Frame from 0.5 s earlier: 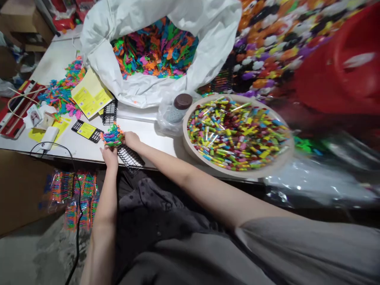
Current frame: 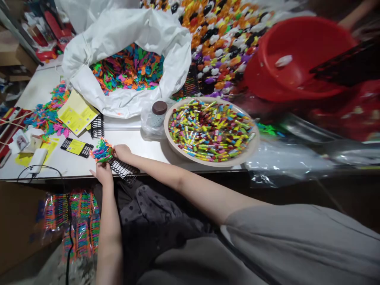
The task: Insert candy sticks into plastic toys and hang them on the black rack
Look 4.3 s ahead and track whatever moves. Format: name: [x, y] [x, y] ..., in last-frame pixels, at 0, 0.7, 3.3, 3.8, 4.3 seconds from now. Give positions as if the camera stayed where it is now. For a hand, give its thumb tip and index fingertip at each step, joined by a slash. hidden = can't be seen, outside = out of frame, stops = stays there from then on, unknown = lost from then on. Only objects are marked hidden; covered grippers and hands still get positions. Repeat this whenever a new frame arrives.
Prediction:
left hand: [106, 162]/[105, 163] [102, 164]/[91, 163] [108, 196]/[102, 189] [110, 207]/[103, 203] [103, 208]/[98, 203]
right hand: [113, 153]/[115, 152] [164, 137]/[154, 133] unknown

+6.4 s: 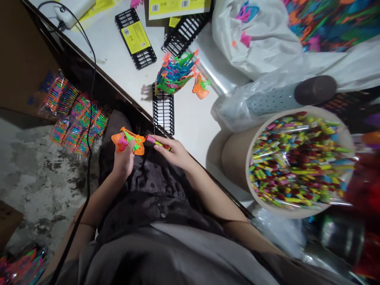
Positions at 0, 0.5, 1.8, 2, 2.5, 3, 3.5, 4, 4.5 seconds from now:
orange and pink plastic toy: [124, 142] [126, 144] [128, 144] [129, 144] [141, 160] [138, 143] [131, 152] [135, 154] [136, 154]
orange and green plastic toy: [134, 142] [136, 144] [123, 138] [122, 138] [137, 150] [135, 146] [133, 142] [138, 145] [137, 146]
pink and yellow candy stick: [157, 142] [157, 145] [146, 145] [143, 146] [147, 166] [149, 164] [152, 161] stops
yellow-green candy stick: [166, 147] [166, 151] [155, 150] [159, 145] [150, 146] [158, 142] [155, 145] [150, 144] [150, 147]
left hand: [135, 140]/[126, 131] [137, 141]/[128, 133] [130, 144]/[133, 138] [130, 144]/[130, 140] [143, 159]/[139, 163] unknown
right hand: [154, 147]/[147, 136] [156, 147]/[149, 138] [147, 150]/[143, 139] [150, 146]/[148, 137] [141, 149]/[140, 149] [148, 141]/[149, 147] [153, 145]/[147, 143] [147, 148]/[144, 142] [149, 150]/[145, 149]

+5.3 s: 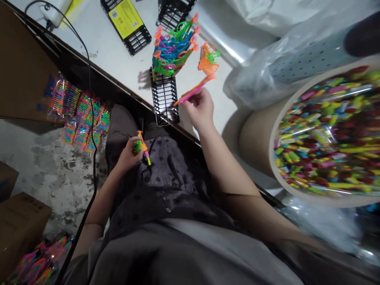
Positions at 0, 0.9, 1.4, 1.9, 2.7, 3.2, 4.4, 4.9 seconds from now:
black plastic rack with toys: [164, 97] [164, 97] [164, 97] [164, 95] [160, 111] [163, 112] [159, 99] [152, 98]
orange and pink plastic toy: [195, 90] [186, 68] [173, 71] [170, 70] [172, 80] [174, 78] [167, 70] [164, 68]
orange and green plastic toy: [140, 145] [165, 168] [146, 79] [147, 68] [152, 82] [155, 83] [150, 71] [146, 65]
left hand: [144, 151]/[142, 139] [153, 170]/[154, 171] [151, 84]/[151, 79] [153, 76]/[150, 76] [151, 88]/[147, 81] [153, 89]/[147, 84] [149, 81]/[146, 75] [147, 71]/[143, 65]
right hand: [179, 100]/[182, 97] [174, 75]/[179, 74] [171, 76]/[178, 73] [172, 75]/[179, 73] [165, 85]/[170, 84] [163, 86]/[168, 85] [166, 76]/[169, 71] [163, 73]/[167, 73]

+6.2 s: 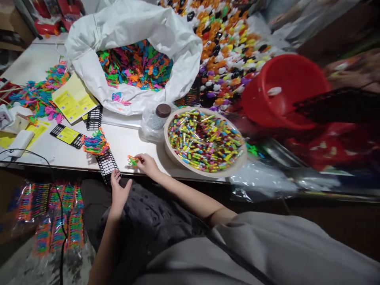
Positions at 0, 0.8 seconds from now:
orange and green plastic toy: [134, 162] [103, 199]
left hand: [128, 179]/[118, 171] [108, 195]/[106, 195]
right hand: [136, 164]/[132, 162] [194, 139]/[194, 136]

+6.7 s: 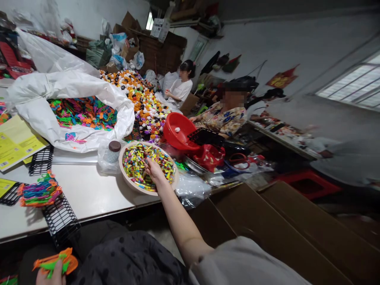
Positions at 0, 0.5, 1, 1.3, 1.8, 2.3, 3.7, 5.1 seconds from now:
orange and green plastic toy: hidden hidden [55, 273] outside outside outside [17, 272] outside
pink plastic toy with orange tips: [80, 142] [80, 142] [80, 142] [80, 142] [80, 142] [80, 142] [56, 156] [54, 282]
blue and yellow candy stick: hidden hidden hidden [93, 250] [84, 276] outside [41, 255] [69, 269]
blue and yellow candy stick: hidden hidden hidden [103, 246] [95, 266] outside [68, 142] [74, 255]

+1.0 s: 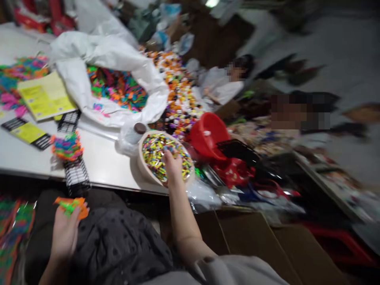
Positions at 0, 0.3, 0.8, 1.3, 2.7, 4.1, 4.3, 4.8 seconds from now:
orange and green plastic toy: [72, 207] [74, 220] [71, 230] [67, 245] [44, 195] [57, 212] stops
pink plastic toy with orange tips: [106, 115] [106, 115] [106, 115] [106, 115] [90, 112] [72, 212] stops
blue and yellow candy stick: hidden [103, 204] [92, 219] [88, 239] [63, 190] [83, 209] stops
blue and yellow candy stick: hidden [112, 204] [103, 216] [96, 235] [105, 101] [89, 201] stops
left hand: [84, 201]/[77, 199] [82, 216]/[75, 213] [79, 228]/[71, 224] [77, 237]/[67, 236] [34, 191]/[50, 189] [66, 211]/[69, 204] stops

